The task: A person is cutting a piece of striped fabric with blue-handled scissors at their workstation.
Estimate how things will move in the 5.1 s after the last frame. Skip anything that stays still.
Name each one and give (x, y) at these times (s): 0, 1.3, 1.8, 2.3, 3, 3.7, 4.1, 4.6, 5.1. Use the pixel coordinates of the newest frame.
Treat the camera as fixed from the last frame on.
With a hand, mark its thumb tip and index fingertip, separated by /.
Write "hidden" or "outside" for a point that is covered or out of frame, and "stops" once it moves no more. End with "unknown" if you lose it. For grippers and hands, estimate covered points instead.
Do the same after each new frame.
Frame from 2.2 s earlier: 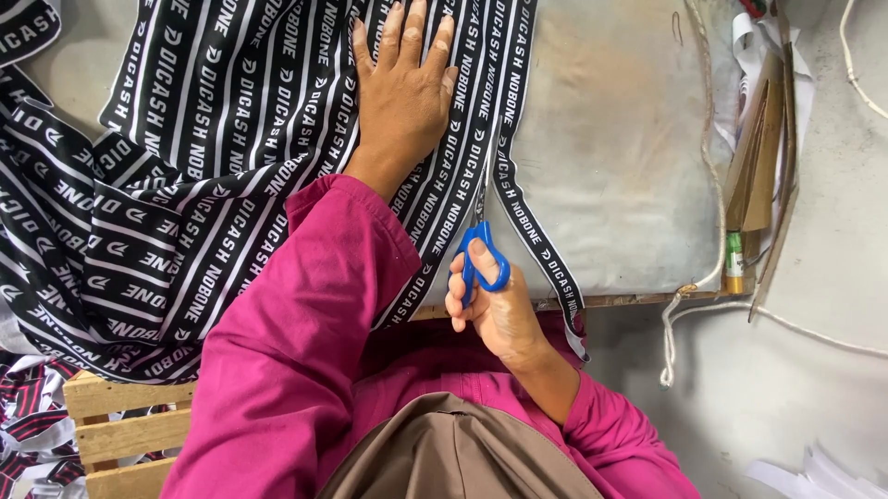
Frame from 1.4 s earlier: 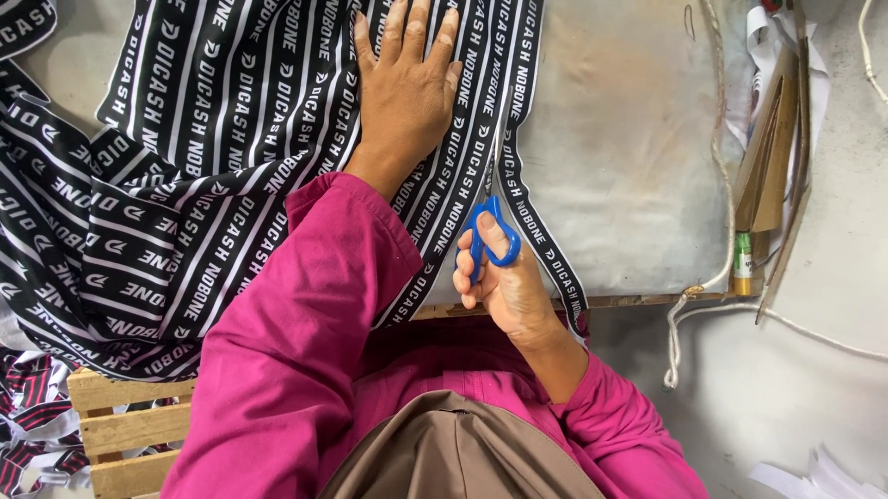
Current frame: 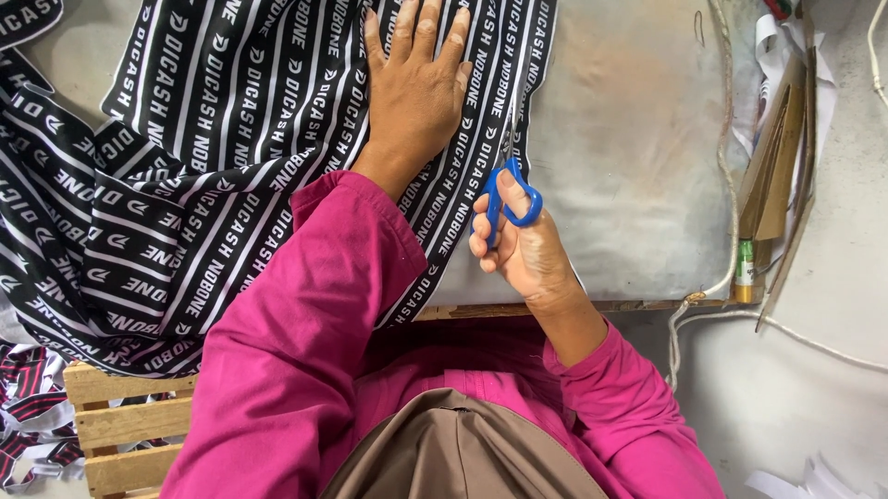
blue-handled scissors: (509, 164) (513, 150) (514, 141) (521, 123) (526, 105) (676, 121) (712, 112) stops
black-and-white striped lettered fabric: (264, 150) (264, 153) (263, 154) (264, 153) (265, 153) (271, 134) (281, 106) (311, 142) (358, 225)
left hand: (470, 62)/(466, 11) (469, 61)/(465, 11) (470, 61)/(464, 9) (469, 61)/(466, 8) (469, 62)/(464, 11) (472, 60)/(469, 6) (417, 47)/(401, 11) (374, 184)/(380, 175) (309, 12)/(284, 95)
right hand: (505, 171)/(479, 205) (502, 159)/(482, 191) (506, 148)/(483, 180) (512, 128)/(488, 164) (518, 109)/(496, 149) (659, 157)/(643, 152) (586, 238)/(614, 215) (668, 318)/(664, 310) (706, 366)/(698, 361)

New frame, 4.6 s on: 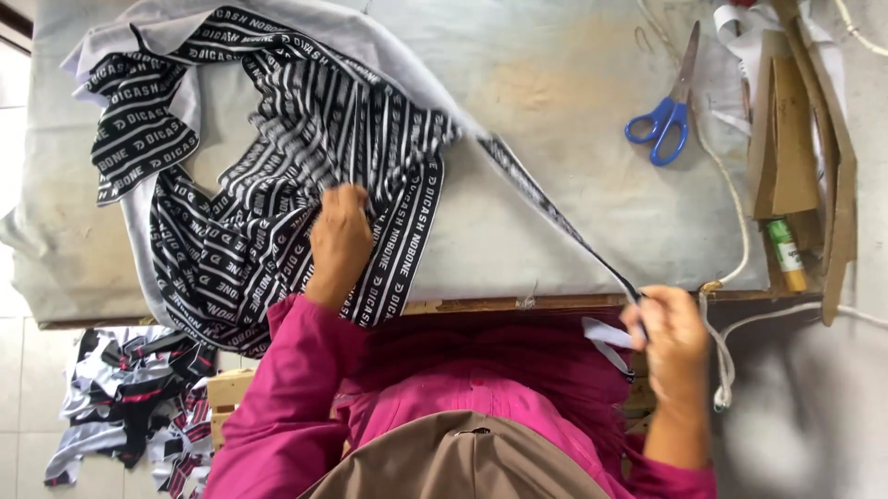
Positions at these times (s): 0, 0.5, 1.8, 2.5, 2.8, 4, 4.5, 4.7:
black-and-white striped lettered fabric: (298, 180) (327, 227) (440, 164) (394, 198) (404, 214) (431, 156) (428, 166) (436, 174)
left hand: (358, 209)/(363, 203) (301, 110)/(290, 159) unknown
right hand: (648, 301)/(644, 293) (710, 352)/(703, 349) (647, 394)/(639, 393) (712, 372)/(705, 371) (768, 381)/(779, 366) (501, 103)/(522, 66) (517, 93)/(529, 72) (535, 98)/(538, 55)

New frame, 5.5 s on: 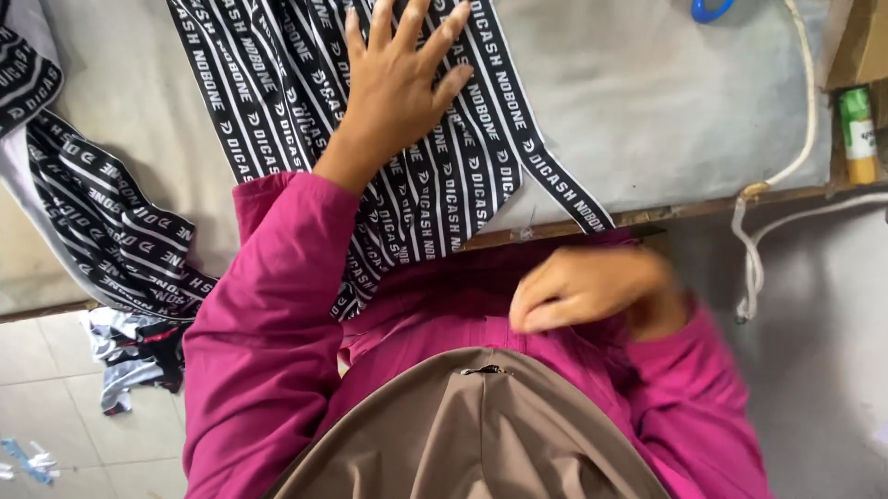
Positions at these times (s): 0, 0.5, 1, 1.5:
black-and-white striped lettered fabric: (382, 159) (397, 168) (398, 180) (406, 168)
left hand: (469, 65)/(463, 5) (472, 57)/outside (470, 62)/outside (473, 60)/outside
right hand: (521, 313)/(509, 317) (411, 300)/(397, 289) (467, 309)/(461, 277) (510, 345)/(507, 330)

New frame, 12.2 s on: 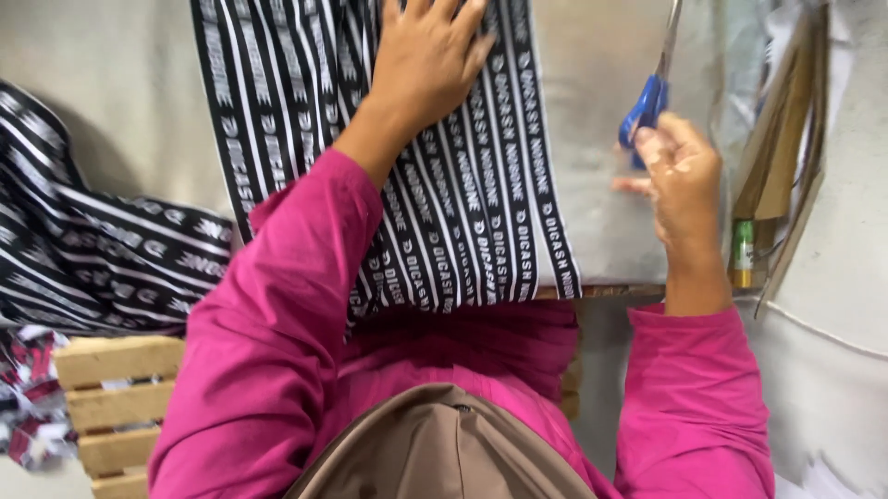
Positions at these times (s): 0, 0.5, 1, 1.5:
blue-handled scissors: (655, 86) (710, 76) stops
black-and-white striped lettered fabric: hidden (375, 138) (379, 176) (333, 234)
right hand: (640, 139)/(643, 123) (518, 232)/(542, 225) (555, 268)/(575, 256) (532, 369)/(529, 338)

